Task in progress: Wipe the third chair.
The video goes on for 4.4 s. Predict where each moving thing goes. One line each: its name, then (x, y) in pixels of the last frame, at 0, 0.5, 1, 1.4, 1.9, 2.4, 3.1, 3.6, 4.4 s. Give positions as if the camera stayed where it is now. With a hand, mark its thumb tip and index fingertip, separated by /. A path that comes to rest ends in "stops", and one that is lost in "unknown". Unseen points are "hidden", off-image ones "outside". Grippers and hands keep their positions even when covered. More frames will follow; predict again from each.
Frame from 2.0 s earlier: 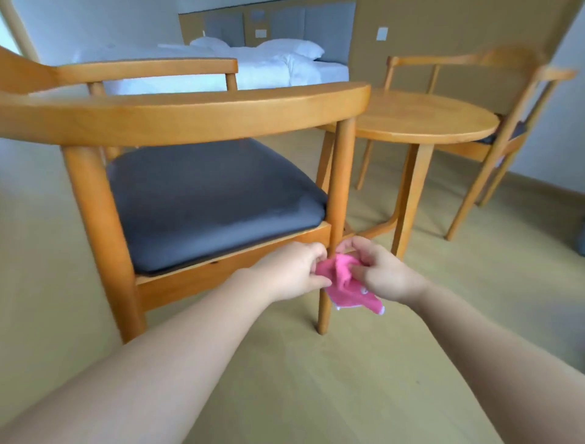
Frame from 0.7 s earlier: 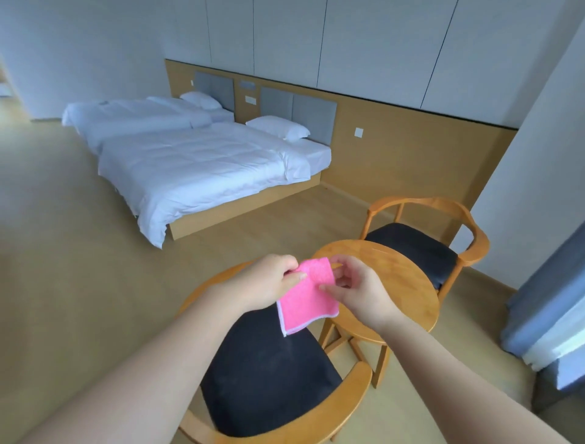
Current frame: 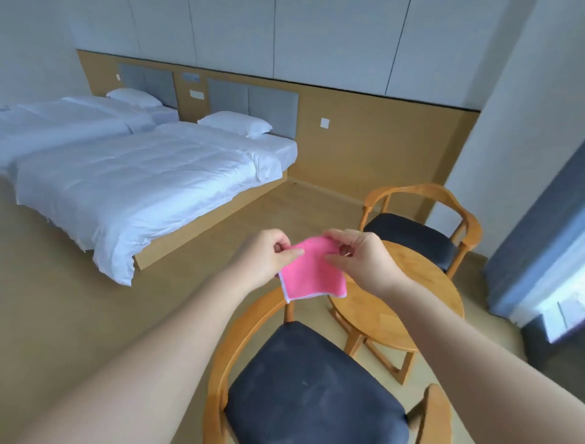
pink cleaning cloth: (313, 269) (348, 306) outside outside outside outside (198, 415) (198, 436) outside
left hand: (304, 251)/(290, 254) (320, 300)/(329, 281) outside outside outside outside outside outside outside
right hand: (333, 255)/(321, 233) (377, 303)/(379, 263) outside outside outside outside (191, 421)/(191, 397) outside/(191, 423) outside

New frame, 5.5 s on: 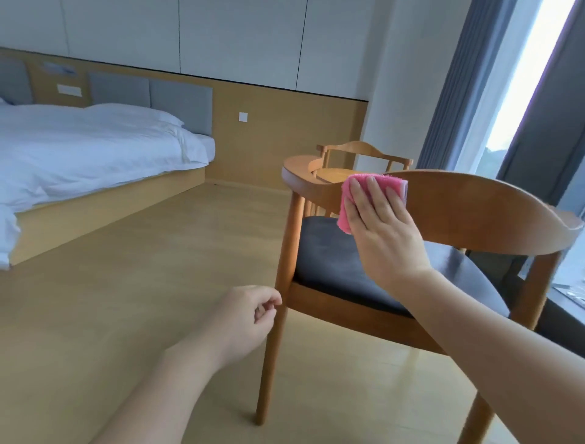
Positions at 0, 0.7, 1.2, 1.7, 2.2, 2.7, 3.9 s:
pink cleaning cloth: (368, 197) (286, 221) (276, 280) (283, 292) (341, 313) (451, 340) (349, 315)
left hand: (271, 308)/(282, 310) (232, 305)/(241, 302) (236, 315)/(244, 313) (263, 326)/(270, 329) (314, 337)/(323, 338) (387, 363)/(395, 361) (294, 340)/(293, 344)
right hand: (368, 228)/(354, 189) (281, 242)/(276, 216) (281, 302)/(265, 276) (293, 315)/(273, 290) (353, 334)/(332, 308) (463, 364)/(441, 333) (355, 339)/(342, 307)

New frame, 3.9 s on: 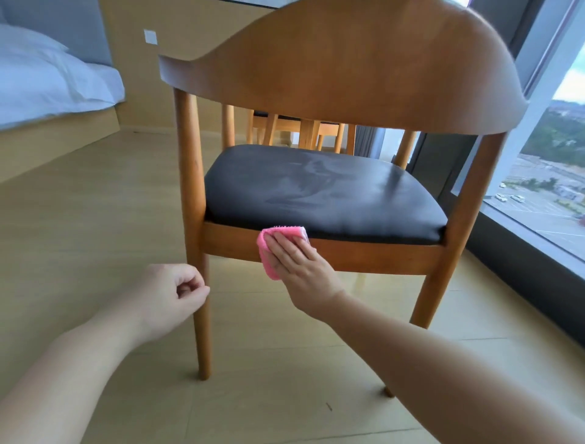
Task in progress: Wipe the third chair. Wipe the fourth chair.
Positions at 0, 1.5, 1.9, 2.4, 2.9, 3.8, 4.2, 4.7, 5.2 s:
pink cleaning cloth: (279, 248) (357, 255) (419, 257) (365, 265) (130, 211) hidden hidden outside outside
left hand: (206, 289)/(203, 294) (308, 290)/(283, 302) (334, 292)/(316, 299) (293, 279)/(271, 294) (82, 207)/(108, 153) unknown
right hand: (287, 274)/(270, 240) (373, 277)/(349, 253) (432, 288)/(413, 254) (386, 288)/(358, 264) (164, 232)/(129, 208) unknown

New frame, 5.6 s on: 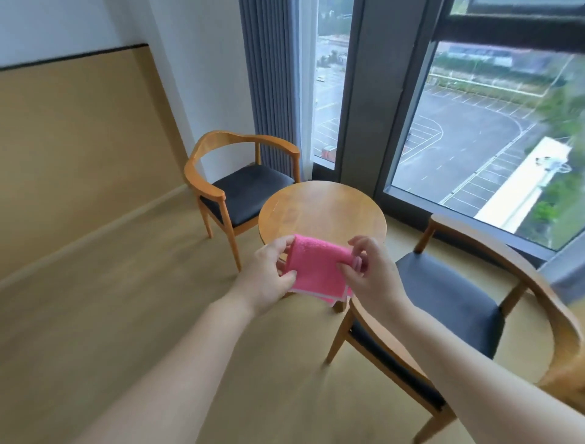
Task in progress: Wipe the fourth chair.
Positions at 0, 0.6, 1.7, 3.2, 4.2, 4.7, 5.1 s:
pink cleaning cloth: (321, 269) (379, 337) (471, 410) (358, 304) (344, 330) (351, 308) (346, 322)
left hand: (295, 269)/(303, 234) (359, 330)/(380, 308) (442, 418)/(452, 420) (319, 332)/(323, 328) (313, 333)/(311, 336) (321, 338)/(318, 342) (321, 340)/(313, 346)
right hand: (341, 263)/(349, 257) (391, 355)/(400, 339) (460, 407)/(489, 407) (354, 309)/(349, 293) (344, 339)/(335, 324) (352, 316)/(349, 303) (347, 332)/(339, 317)

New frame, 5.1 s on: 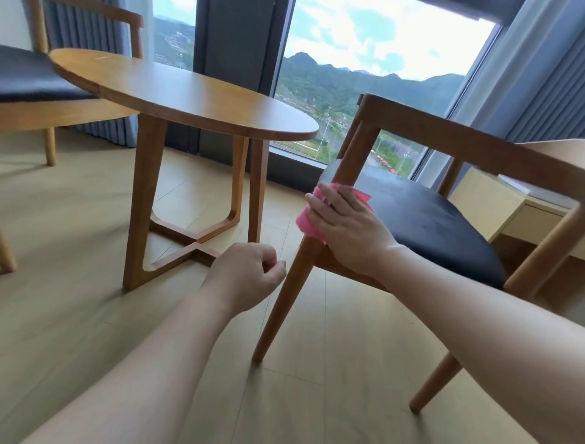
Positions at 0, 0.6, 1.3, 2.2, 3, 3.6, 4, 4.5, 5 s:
pink cleaning cloth: (325, 211) (340, 258) (424, 291) (416, 287) (344, 258) (460, 306) (483, 316) (515, 302) (550, 244)
left hand: (286, 258)/(273, 279) (302, 284)/(286, 303) (396, 322)/(383, 338) (354, 315)/(340, 331) (317, 301)/(303, 319) (415, 327)/(398, 341) (441, 337)/(422, 346) (448, 325)/(430, 333) (452, 315)/(431, 324)
right hand: (328, 234)/(308, 204) (350, 280)/(320, 258) (432, 312)/(413, 291) (426, 302)/(402, 280) (352, 276)/(328, 256) (468, 319)/(446, 302) (494, 332)/(467, 312) (529, 316)/(494, 300) (568, 261)/(539, 237)

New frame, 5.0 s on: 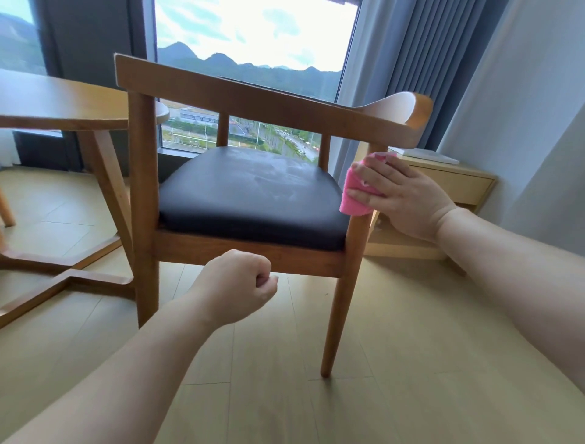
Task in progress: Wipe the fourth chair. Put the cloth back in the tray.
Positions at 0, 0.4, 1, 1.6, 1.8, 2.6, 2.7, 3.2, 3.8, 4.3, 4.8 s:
pink cleaning cloth: (364, 187) (362, 185) (340, 275) (323, 232) (389, 86) hidden outside outside outside outside (453, 62)
left hand: (274, 274)/(248, 288) (272, 272)/(245, 287) (273, 288)/(250, 303) (326, 250)/(333, 213) (393, 60)/(400, 51) unknown
right hand: (382, 199)/(352, 182) (380, 206)/(353, 182) (359, 286)/(340, 269) (338, 237)/(317, 216) (389, 98)/(361, 90) unknown

